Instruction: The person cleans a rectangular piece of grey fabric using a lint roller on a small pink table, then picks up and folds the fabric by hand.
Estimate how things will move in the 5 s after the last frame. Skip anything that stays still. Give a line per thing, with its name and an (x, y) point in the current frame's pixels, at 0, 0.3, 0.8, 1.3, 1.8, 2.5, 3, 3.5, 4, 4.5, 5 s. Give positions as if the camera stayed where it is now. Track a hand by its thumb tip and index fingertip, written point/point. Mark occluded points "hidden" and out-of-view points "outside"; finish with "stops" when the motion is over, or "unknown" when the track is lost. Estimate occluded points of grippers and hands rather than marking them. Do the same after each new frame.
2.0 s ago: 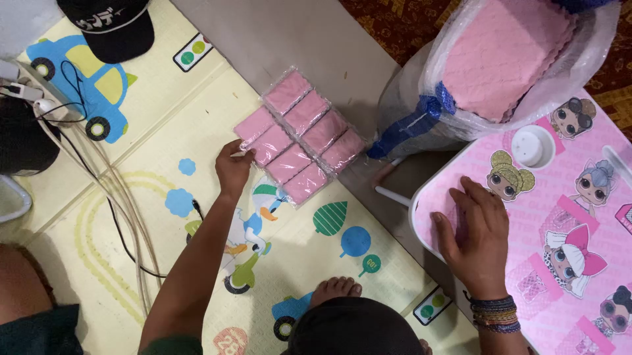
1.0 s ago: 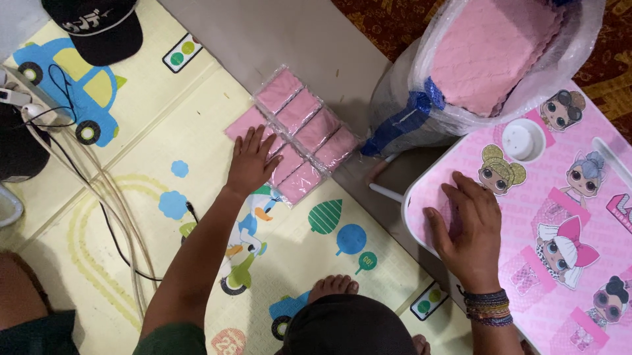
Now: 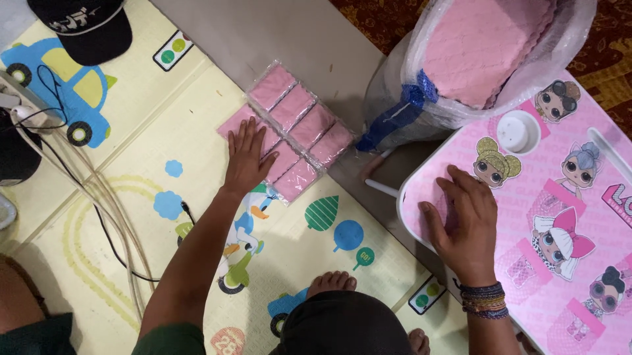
grey and pink cloth: (487, 45) (487, 45) (487, 45) (487, 45) (487, 45) (484, 32) (481, 173) (494, 272) (540, 247) (543, 222) (543, 222)
left hand: (276, 154)/(262, 127) (276, 152)/(260, 126) (281, 157)/(266, 131) (279, 152)/(271, 129) (440, 86)/(460, 73) (453, 63)/(451, 59) (511, 276)/(519, 259) (519, 261)/(512, 254) (482, 259)/(504, 240) (459, 269)/(507, 246) (331, 273)/(337, 259)
right hand: (425, 206)/(440, 181) (424, 206)/(440, 180) (425, 206)/(441, 182) (393, 205)/(401, 181) (396, 207)/(398, 183) (391, 202)/(394, 183) (482, 240)/(546, 199) (530, 316)/(533, 300) (561, 311)/(560, 301) (566, 286)/(592, 259) (556, 283)/(585, 256)

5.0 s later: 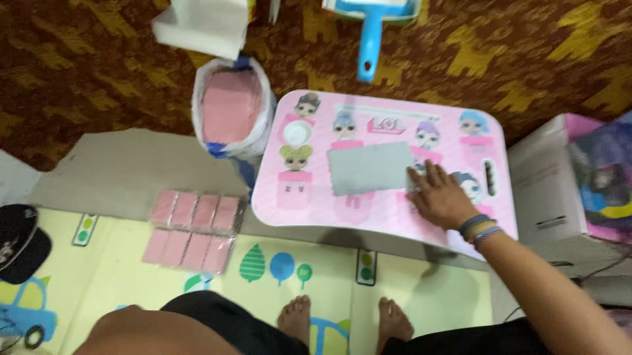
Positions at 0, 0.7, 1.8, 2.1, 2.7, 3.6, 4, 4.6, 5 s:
blue lint roller: (372, 25) (372, 25) (380, 6) (424, 65) (404, 180) (401, 180) (389, 188) (367, 145) (377, 183)
left hand: (304, 312)/(303, 298) (339, 230)/(322, 229) (325, 236)/(343, 206) (325, 217)/(339, 203) (315, 228)/(332, 201) (319, 223)/(330, 202) (320, 220)/(325, 204) stops
right hand: (410, 197)/(412, 169) (406, 177)/(410, 157) (380, 37)/(367, 38) (429, 111)/(435, 78) (408, 195)/(413, 179) (410, 198)/(415, 182) (402, 202)/(405, 186) (374, 162)/(378, 148) (385, 200)/(390, 185)

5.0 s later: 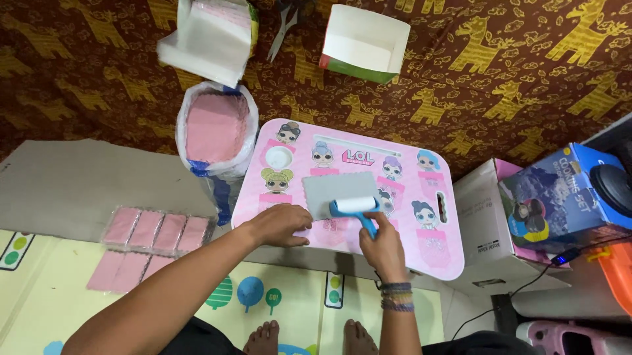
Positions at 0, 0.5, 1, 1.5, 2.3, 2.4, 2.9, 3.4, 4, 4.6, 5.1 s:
blue lint roller: (358, 213) (347, 214) (332, 181) (345, 222) (315, 182) (318, 187) (316, 181) (326, 225) (312, 195) (315, 213) (337, 229)
left hand: (304, 244)/(306, 231) (302, 244)/(304, 233) (300, 240)/(299, 232) (290, 224)/(280, 208) (285, 232)/(278, 203) (285, 232)/(278, 203) (283, 228)/(278, 203) (278, 221)/(274, 201) (271, 215)/(269, 199) (270, 210)/(271, 194) (283, 219)/(278, 213)
right hand: (364, 229)/(368, 215) (351, 227)/(356, 214) (335, 197)/(338, 183) (352, 235)/(355, 221) (322, 196)/(323, 182) (323, 201)/(325, 187) (321, 197)/(323, 183) (330, 242)/(333, 225) (319, 205)/(319, 194) (320, 232)/(322, 216) (344, 244)/(346, 229)

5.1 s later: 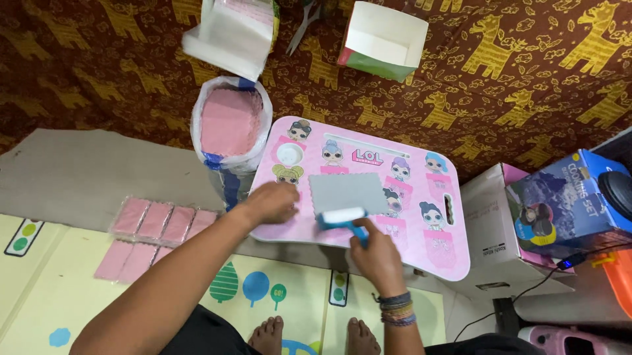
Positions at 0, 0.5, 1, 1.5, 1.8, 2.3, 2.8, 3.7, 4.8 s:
blue lint roller: (347, 223) (345, 183) (352, 205) (371, 218) (364, 195) (362, 186) (374, 222) (373, 171) (367, 209)
left hand: (292, 211)/(287, 205) (307, 236)/(304, 233) (308, 233)/(304, 231) (307, 235)/(309, 229) (309, 235)/(308, 230) (310, 233)/(310, 228) (310, 232)/(309, 225) (310, 232)/(308, 228) (306, 234)/(305, 228)
right hand: (354, 238)/(356, 224) (350, 195)/(354, 182) (356, 222)/(360, 208) (378, 231)/(381, 219) (372, 204)/(374, 194) (366, 203)/(370, 188) (384, 235)/(383, 223) (380, 186)/(381, 172) (375, 219)/(377, 209)

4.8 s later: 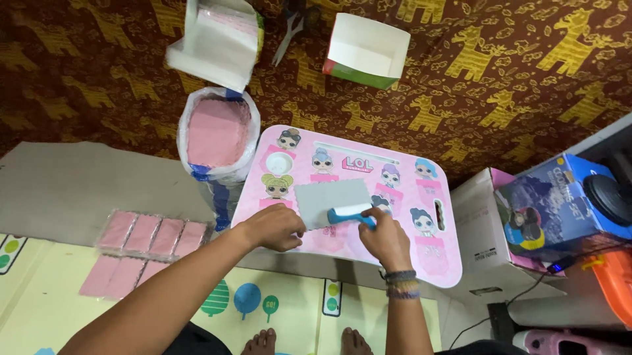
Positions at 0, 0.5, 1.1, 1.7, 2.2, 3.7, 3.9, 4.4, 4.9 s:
blue lint roller: (355, 216) (341, 182) (353, 225) (333, 205) (324, 186) (304, 197) (308, 219) (312, 230) (301, 188)
left hand: (296, 243)/(295, 238) (297, 243)/(295, 239) (294, 243)/(295, 237) (288, 234)/(285, 228) (289, 233)/(286, 228) (260, 213)/(260, 209) (259, 211)/(261, 207) (263, 211)/(261, 208) (264, 215)/(262, 212)
right hand: (363, 226)/(365, 216) (346, 198)/(349, 183) (360, 241)/(364, 227) (341, 217)/(343, 204) (328, 202)/(332, 187) (309, 214)/(312, 199) (312, 238)/(316, 222) (316, 242)/(319, 230) (305, 203)/(309, 190)

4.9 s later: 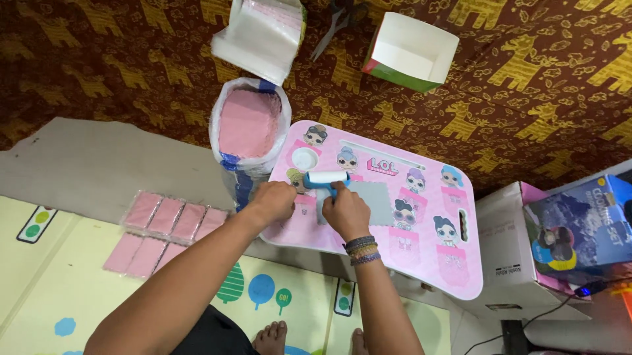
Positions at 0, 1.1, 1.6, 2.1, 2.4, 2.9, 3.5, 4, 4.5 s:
grey and pink cloth: (354, 203) (354, 203) (354, 203) (354, 203) (344, 203) (355, 214) (359, 218) (357, 222) (358, 226)
blue lint roller: (328, 183) (409, 183) (457, 51) (409, 82) stops
left hand: (287, 207)/(286, 204) (314, 239)/(316, 232) (321, 237)/(321, 230) (320, 231)/(321, 226) (321, 225)/(325, 207) (343, 258)/(340, 245) (338, 236)/(356, 212) (348, 227)/(345, 198) (350, 231)/(345, 202)
right hand: (330, 199)/(335, 186) (424, 177)/(409, 184) (431, 87)/(427, 69) (419, 93)/(395, 98) (364, 184)/(359, 177) (367, 263)/(363, 227) (383, 232)/(383, 236) (383, 226)/(384, 219) (381, 233)/(389, 214)

